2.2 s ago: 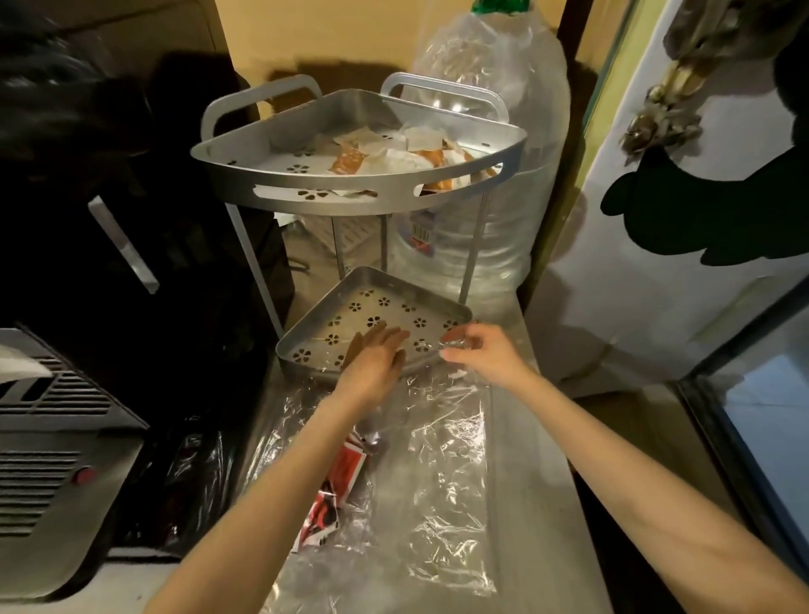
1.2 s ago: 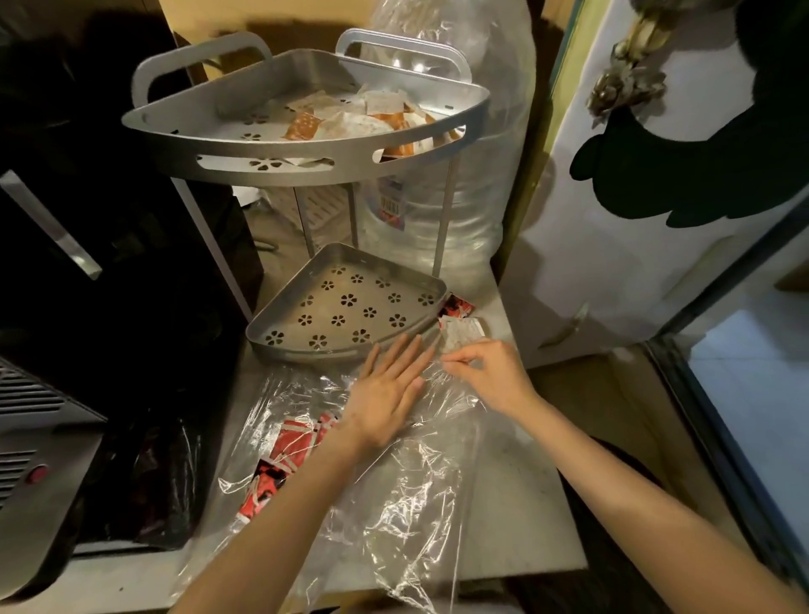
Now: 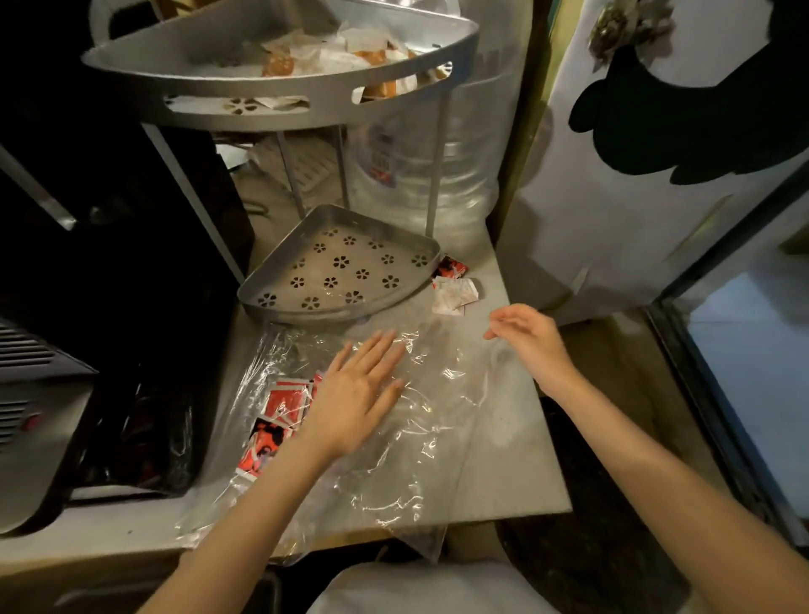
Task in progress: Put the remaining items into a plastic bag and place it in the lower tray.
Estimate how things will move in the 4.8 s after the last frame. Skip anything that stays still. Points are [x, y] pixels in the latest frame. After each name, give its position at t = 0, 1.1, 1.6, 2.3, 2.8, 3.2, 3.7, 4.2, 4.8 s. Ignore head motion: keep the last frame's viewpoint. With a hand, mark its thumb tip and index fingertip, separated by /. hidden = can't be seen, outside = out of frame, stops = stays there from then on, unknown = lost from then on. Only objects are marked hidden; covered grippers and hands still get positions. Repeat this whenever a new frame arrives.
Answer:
clear plastic bag: [392, 424] [385, 438] [399, 436] [406, 432] [415, 434] [404, 439] [391, 436] [400, 425] [404, 384]
bunch of red sachets: [278, 424] [278, 424] [278, 424] [278, 424] [278, 424] [278, 424] [309, 418] [302, 423] [315, 362]
left hand: [402, 376]/[404, 334] [399, 425]/[403, 377] [399, 431]/[400, 379] [403, 438]/[398, 379] [403, 435]/[395, 376] [393, 404]/[386, 374] [328, 433]/[304, 404] [312, 441]/[262, 438] [312, 363]/[293, 356]
right hand: [490, 324]/[487, 320] [425, 428]/[436, 436] [515, 416]/[528, 450] [528, 398]/[531, 379] [554, 387]/[553, 392] [548, 360]/[554, 344] [391, 355]/[395, 300] [363, 332]/[370, 332] [395, 262]/[385, 268]

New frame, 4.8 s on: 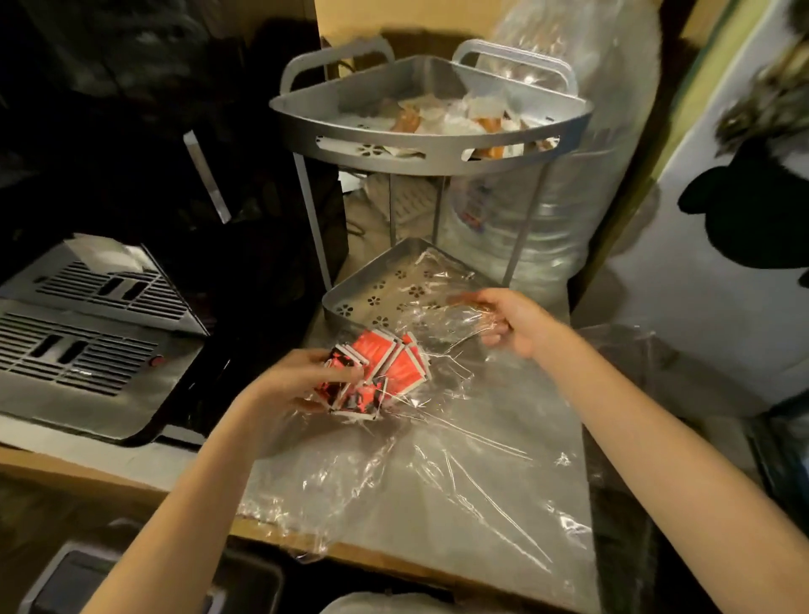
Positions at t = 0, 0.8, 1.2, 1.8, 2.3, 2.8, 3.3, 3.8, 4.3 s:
clear plastic bag: [449, 418] [449, 386] [442, 387] [457, 291] [447, 286] [438, 284] [429, 280] [423, 250] [425, 240]
bunch of red sachets: [373, 373] [395, 319] [398, 303] [421, 249] [403, 277] [402, 280] [392, 290] [401, 271] [404, 276]
left hand: [371, 373]/[355, 363] [384, 318]/[381, 314] [395, 303]/[393, 287] [414, 279]/[428, 225] [396, 290]/[403, 244] [391, 290]/[391, 260] [359, 267]/[359, 267] [358, 219]/[356, 209] [350, 208]/[351, 200]
right hand: [468, 301]/[457, 304] [493, 281]/[473, 294] [435, 330]/[434, 320] [477, 279]/[468, 254] [469, 272]/[457, 265] [478, 275]/[476, 265] [490, 264]/[485, 257] [506, 231]/[503, 221] [520, 222]/[515, 205]

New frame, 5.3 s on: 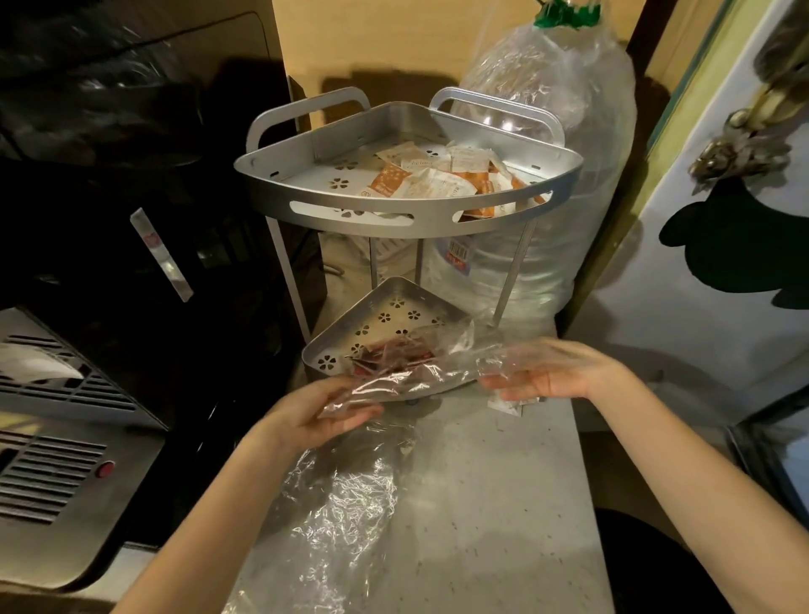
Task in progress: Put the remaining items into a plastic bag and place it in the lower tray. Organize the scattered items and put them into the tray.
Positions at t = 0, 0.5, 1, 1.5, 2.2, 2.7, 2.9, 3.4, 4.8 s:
clear plastic bag: [430, 365] [412, 303] [426, 272] [430, 297] [401, 387] [419, 401] [413, 424] [355, 372] [338, 524]
left hand: [357, 385]/[364, 384] [326, 319]/[343, 309] [330, 304]/[343, 279] [335, 319]/[338, 285] [289, 417]/[246, 362] [317, 413]/[309, 373] [313, 399]/[307, 389] [339, 415]/[219, 306] [349, 513]/[342, 453]
right hand: [509, 350]/[486, 358] [512, 301]/[495, 305] [523, 274]/[507, 272] [531, 272]/[520, 267] [506, 431]/[493, 392] [527, 407]/[520, 383] [527, 411]/[523, 393] [441, 394]/[428, 377] [375, 513]/[394, 529]

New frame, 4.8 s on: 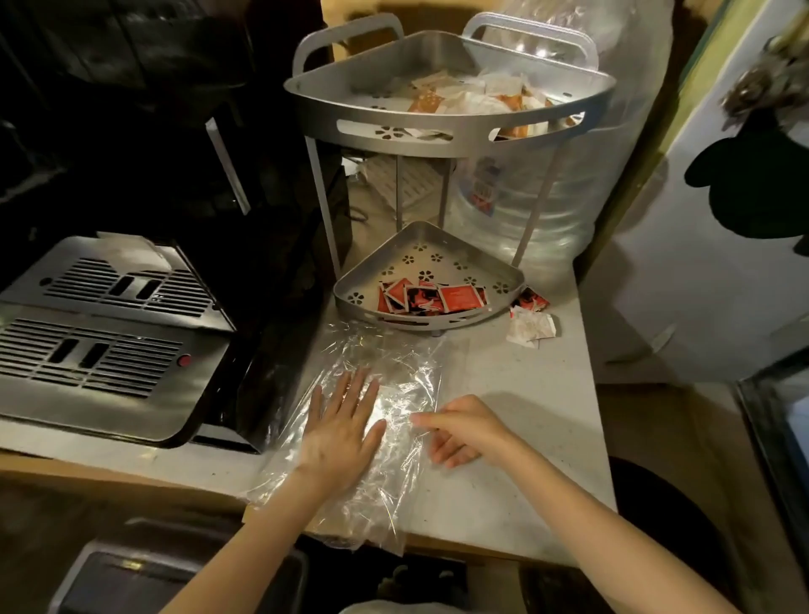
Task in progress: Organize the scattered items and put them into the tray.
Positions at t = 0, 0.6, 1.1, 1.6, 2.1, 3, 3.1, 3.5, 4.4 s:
clear plastic bag: [373, 430] [401, 337] stops
white sachet: [533, 323] [533, 323] [535, 324] [539, 325] [606, 253] [468, 53] [466, 71] [482, 79] [482, 79]
white sachet: [522, 338] [522, 338] [524, 332] [528, 334] [554, 270] [420, 92] [415, 99] [399, 105] [399, 105]
left hand: [384, 419]/[375, 373] [460, 330]/[443, 334] [522, 336]/[515, 317] [532, 331]/[527, 309] [555, 264]/[559, 253] [406, 82]/[416, 78] [401, 86]/[409, 83] [536, 5]/outside [537, 340]/[526, 324]
right hand: [407, 419]/[423, 436] [537, 336]/[532, 333] [542, 326]/[549, 300] [543, 327]/[541, 311] [618, 251]/[615, 238] [469, 58]/[476, 33] [473, 68]/[477, 68] [542, 20]/[534, 6] [548, 303]/[558, 292]

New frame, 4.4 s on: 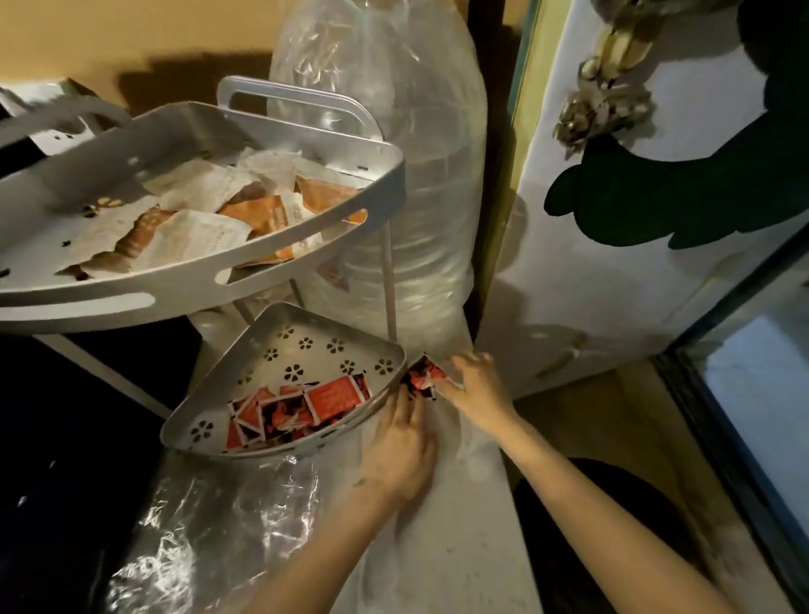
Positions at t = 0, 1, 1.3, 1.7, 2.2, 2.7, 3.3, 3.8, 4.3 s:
red and black sachet: [427, 373] [451, 396] [473, 390] [480, 404] [458, 389] [326, 359] [315, 369] stops
red and black sachet: [417, 389] [417, 389] [435, 394] [439, 406] [409, 396] [283, 387] [283, 379] [266, 381] [266, 381]
left hand: [429, 433]/[419, 405] [424, 414]/[430, 381] [426, 406]/[431, 372] [435, 410]/[426, 386] [408, 405]/[406, 415] [273, 374]/[286, 357] [291, 380]/[287, 357] [297, 371]/[326, 326] [57, 269]/[161, 193]
right hand: [436, 376]/[448, 355] [455, 396]/[455, 377] [480, 386]/[482, 370] [481, 396]/[484, 380] [464, 384]/[466, 367] [332, 345]/[339, 332] [328, 365]/[313, 325] [297, 335]/[269, 319] unknown

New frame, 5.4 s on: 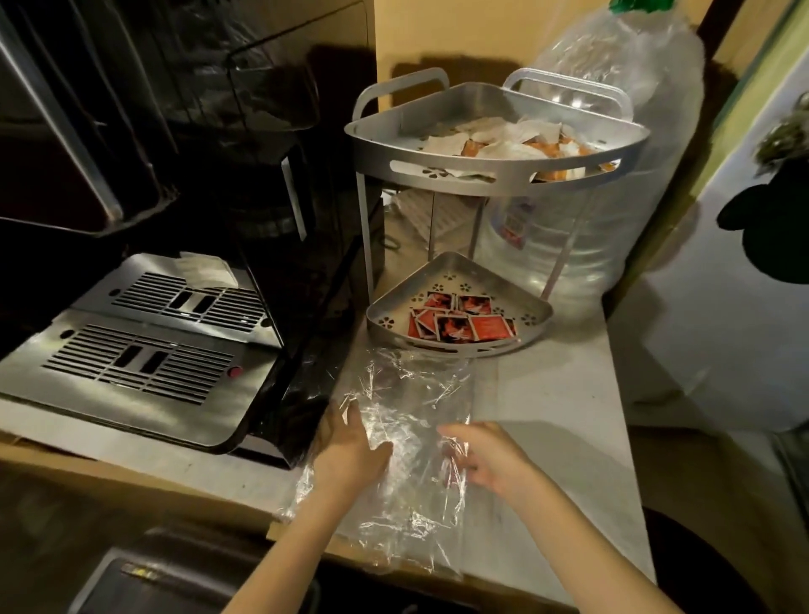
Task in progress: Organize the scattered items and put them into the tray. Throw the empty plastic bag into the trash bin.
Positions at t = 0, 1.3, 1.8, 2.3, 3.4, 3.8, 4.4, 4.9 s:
clear plastic bag: [398, 456] [462, 397] [458, 403] [410, 587] outside outside outside outside
left hand: [391, 441]/[353, 398] [407, 349]/[418, 334] [419, 392]/[412, 368] [343, 575]/[337, 573] outside outside outside outside
right hand: [432, 436]/[444, 438] [524, 354]/[517, 339] [515, 382]/[505, 364] [440, 464]/[428, 448] outside outside outside outside

